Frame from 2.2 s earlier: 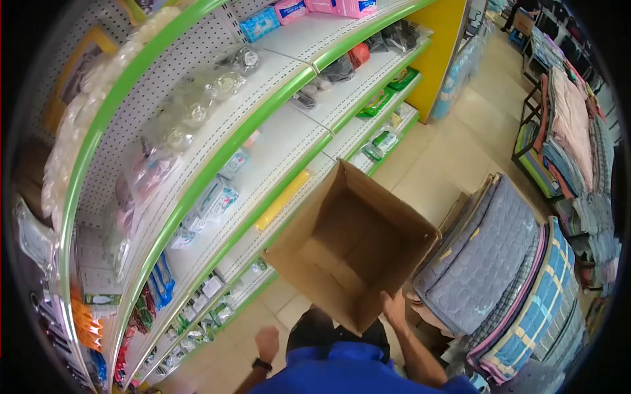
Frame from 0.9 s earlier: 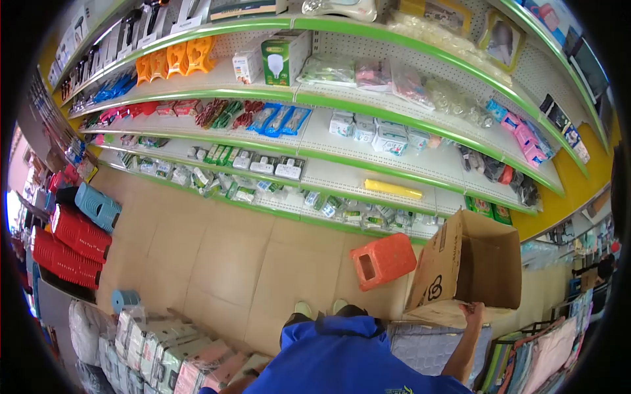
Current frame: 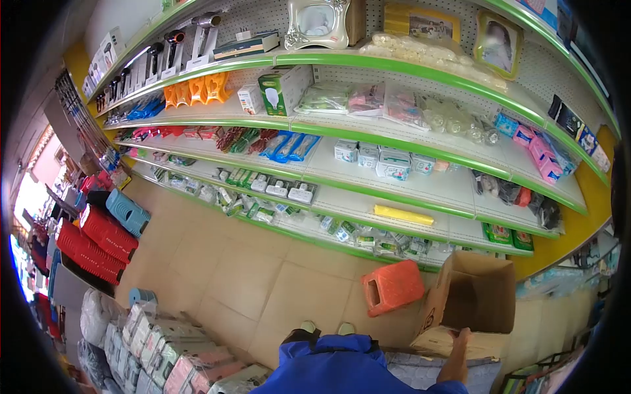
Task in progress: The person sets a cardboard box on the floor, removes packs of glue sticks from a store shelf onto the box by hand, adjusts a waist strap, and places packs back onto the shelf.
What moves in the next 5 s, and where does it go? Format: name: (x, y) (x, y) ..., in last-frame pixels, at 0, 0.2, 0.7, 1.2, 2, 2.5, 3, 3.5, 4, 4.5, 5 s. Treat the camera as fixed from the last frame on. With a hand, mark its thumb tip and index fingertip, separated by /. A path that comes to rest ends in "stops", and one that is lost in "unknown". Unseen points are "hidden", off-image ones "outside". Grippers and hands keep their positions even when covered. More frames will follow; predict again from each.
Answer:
brown cardboard box: (467, 303) (458, 297) (433, 292) (386, 278) (347, 263) (302, 243) (271, 240) (239, 254) (221, 243) (274, 241) (282, 235)
left hand: (265, 366)/(266, 368) (267, 369)/(267, 372) (266, 366)/(267, 369) (268, 385)/(268, 388) (208, 333)/(212, 339) (206, 330)/(210, 333) (198, 306)/(200, 306) (261, 215)/(263, 218) (185, 258)/(189, 250) (218, 244)/(225, 241) (225, 232)/(222, 229)
right hand: (465, 327)/(462, 325) (449, 324)/(447, 322) (420, 316)/(418, 314) (376, 310)/(377, 306) (326, 308)/(327, 308) (283, 287)/(285, 286) (272, 282)/(274, 286) (244, 302)/(246, 307) (300, 318)/(304, 319) (356, 364)/(350, 368) outside

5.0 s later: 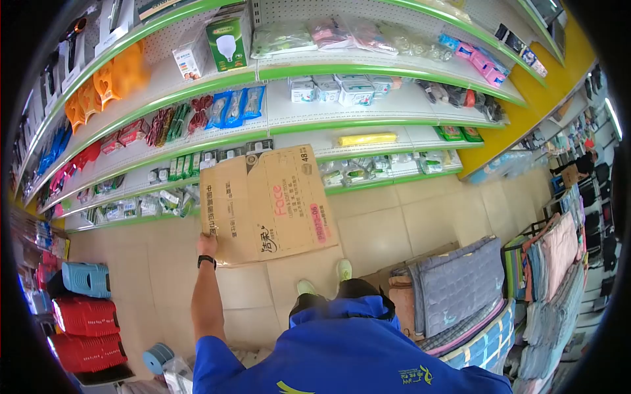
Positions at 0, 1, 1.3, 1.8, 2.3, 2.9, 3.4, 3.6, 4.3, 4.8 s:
left hand: (213, 233)/(206, 233) (317, 286)/(314, 287) (326, 278)/(328, 279) (343, 252)/(339, 260) (344, 228)/(338, 247) (340, 225)/(332, 231) (329, 236)/(325, 241) (335, 243)/(331, 247) (358, 129)/(351, 129) outside
right hand: (400, 336)/(403, 337) (392, 180)/(394, 181) (356, 170)/(351, 167) (320, 152)/(313, 144) (316, 158)/(309, 148) (311, 146)/(307, 146) (333, 145)/(330, 146) (363, 155)/(364, 157) (428, 178)/(431, 183) (428, 165)/(428, 168)

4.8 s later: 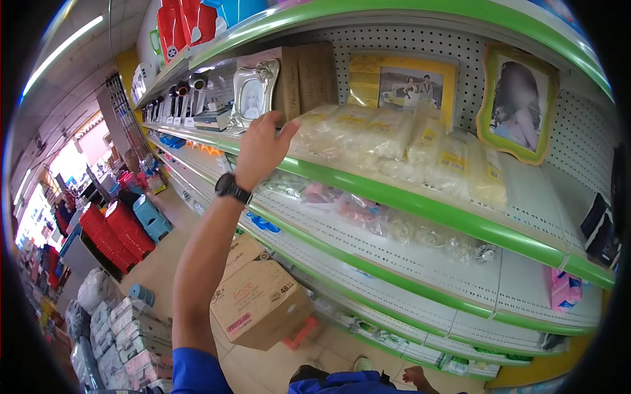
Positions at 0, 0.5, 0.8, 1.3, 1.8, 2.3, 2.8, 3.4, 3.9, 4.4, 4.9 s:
pack of glue sticks: (317, 130) (320, 130) (318, 127) (306, 96) (218, 243) (204, 325) (220, 301) stops
pack of glue sticks: hidden hidden hidden hidden hidden hidden hidden hidden (317, 125) (352, 130) (348, 121)
left hand: (295, 125)/(280, 121) (317, 121)/(301, 125) (316, 121)/(306, 123) (300, 100)/(296, 103) (207, 268)/(212, 258) (199, 332)/(198, 329) (213, 307)/(210, 304) (218, 303)/(210, 298) (243, 173)/(239, 154) (356, 123)/(334, 116) (350, 113)/(344, 111)
right hand: (404, 369)/(403, 372) (403, 378)/(404, 381) (398, 379)/(399, 382) (394, 374)/(394, 377) (390, 362)/(392, 364) (373, 351)/(373, 353) (365, 371)/(365, 373) (369, 370)/(368, 375) (368, 349)/(369, 352) (382, 361)/(381, 365) (382, 346)/(381, 350)

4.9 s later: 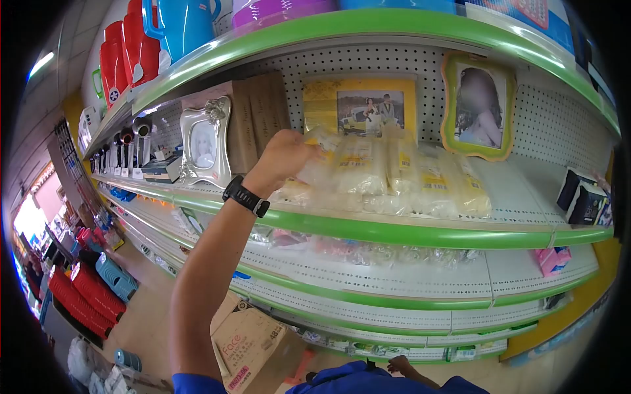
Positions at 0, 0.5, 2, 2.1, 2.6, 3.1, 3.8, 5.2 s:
pack of glue sticks: (221, 361) (221, 361) (221, 361) (221, 361) (208, 359) stops
pack of glue sticks: (317, 158) (231, 192) (225, 352) stops
pack of glue sticks: (360, 165) (360, 165) hidden hidden hidden hidden (363, 160) (224, 340)
left hand: (320, 150)/(310, 147) (202, 207)/(205, 191) (222, 363)/(207, 360) (214, 365)/(204, 364) (208, 364)/(199, 364) (234, 360)/(219, 350) (360, 169)/(325, 157) (220, 354)/(204, 342)
right hand: (389, 361)/(388, 365) (392, 372)/(392, 375) (392, 384)/(391, 388) (387, 382)/(388, 386) (386, 388)/(389, 389) (386, 392)/(385, 393) (403, 376)/(402, 380) (384, 160)/(403, 129)

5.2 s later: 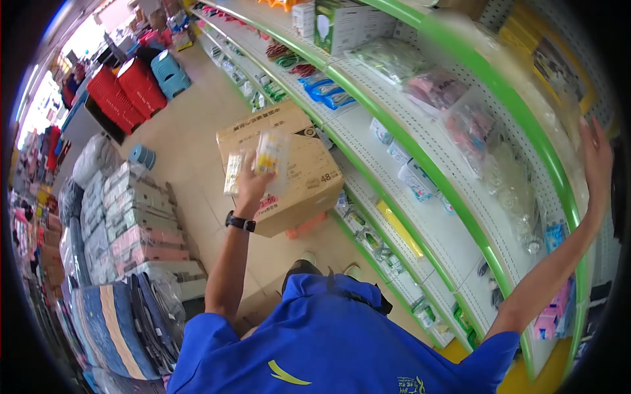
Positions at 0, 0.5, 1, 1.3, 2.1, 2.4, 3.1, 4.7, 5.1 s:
pack of glue sticks: (261, 171) (261, 171) (261, 171) (261, 171) (261, 171) (248, 163) hidden (270, 166) (270, 166)
pack of glue sticks: (270, 160) (283, 168) (279, 167) (269, 170) stops
pack of glue sticks: hidden (576, 128) (579, 124) (589, 114) (281, 174) (278, 169) stops
pack of glue sticks: hidden hidden (476, 33) (476, 33) (476, 33) (476, 33) (476, 33) outside (289, 145)
left hand: (275, 172)/(261, 150) (277, 178)/(268, 163) (289, 183)/(280, 166) (340, 189)/(340, 166) (288, 190)/(283, 182) (251, 175)/(241, 166) (284, 131)/(272, 107) outside (296, 155)/(284, 151)
right hand: (581, 122)/(593, 118) (575, 130)/(582, 118) (593, 146)/(598, 137) (606, 171)/(612, 157) (360, 246)/(359, 239) (382, 293)/(383, 295) (381, 301)/(379, 305) (392, 302)/(392, 306) (395, 300)/(395, 303)

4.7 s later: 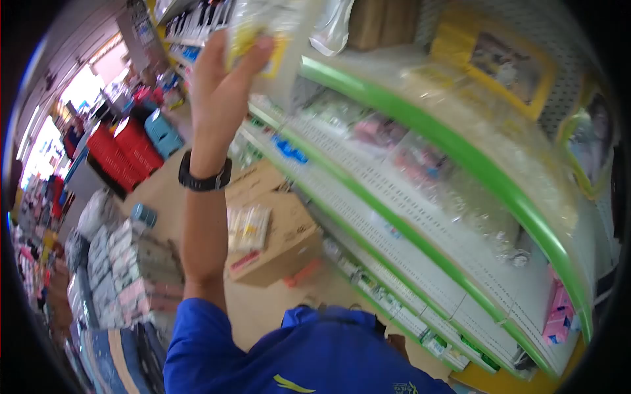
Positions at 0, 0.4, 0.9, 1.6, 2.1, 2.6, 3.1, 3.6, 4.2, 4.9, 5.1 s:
pack of glue sticks: (271, 44) (258, 205) (275, 216) (276, 221) stops
pack of glue sticks: (432, 83) (432, 83) (432, 83) (432, 83) (442, 73) (226, 132) (265, 219) (259, 224) stops
pack of glue sticks: (472, 108) (472, 108) (472, 108) (472, 108) (472, 108) (472, 108) (472, 108) (472, 108) (481, 104) (236, 207) (240, 219)
left hand: (270, 50)/(260, 44) (263, 214)/(254, 211) (274, 223)/(265, 212) (439, 73)/(398, 68) (454, 68)/(428, 66) (220, 155)/(220, 150) (255, 225)/(246, 224) (332, 122)/(328, 98) (502, 115)/(471, 103) (240, 213)/(238, 212) (245, 228)/(239, 227)
right hand: (387, 338)/(387, 341) (385, 336)/(385, 339) (376, 351)/(377, 351) (377, 339)/(377, 340) (378, 345)/(380, 346) (382, 337)/(383, 339) (385, 324)/(383, 326) (372, 347)/(372, 349) (376, 354)/(375, 356) (379, 338)/(381, 338) (378, 337)/(379, 337)

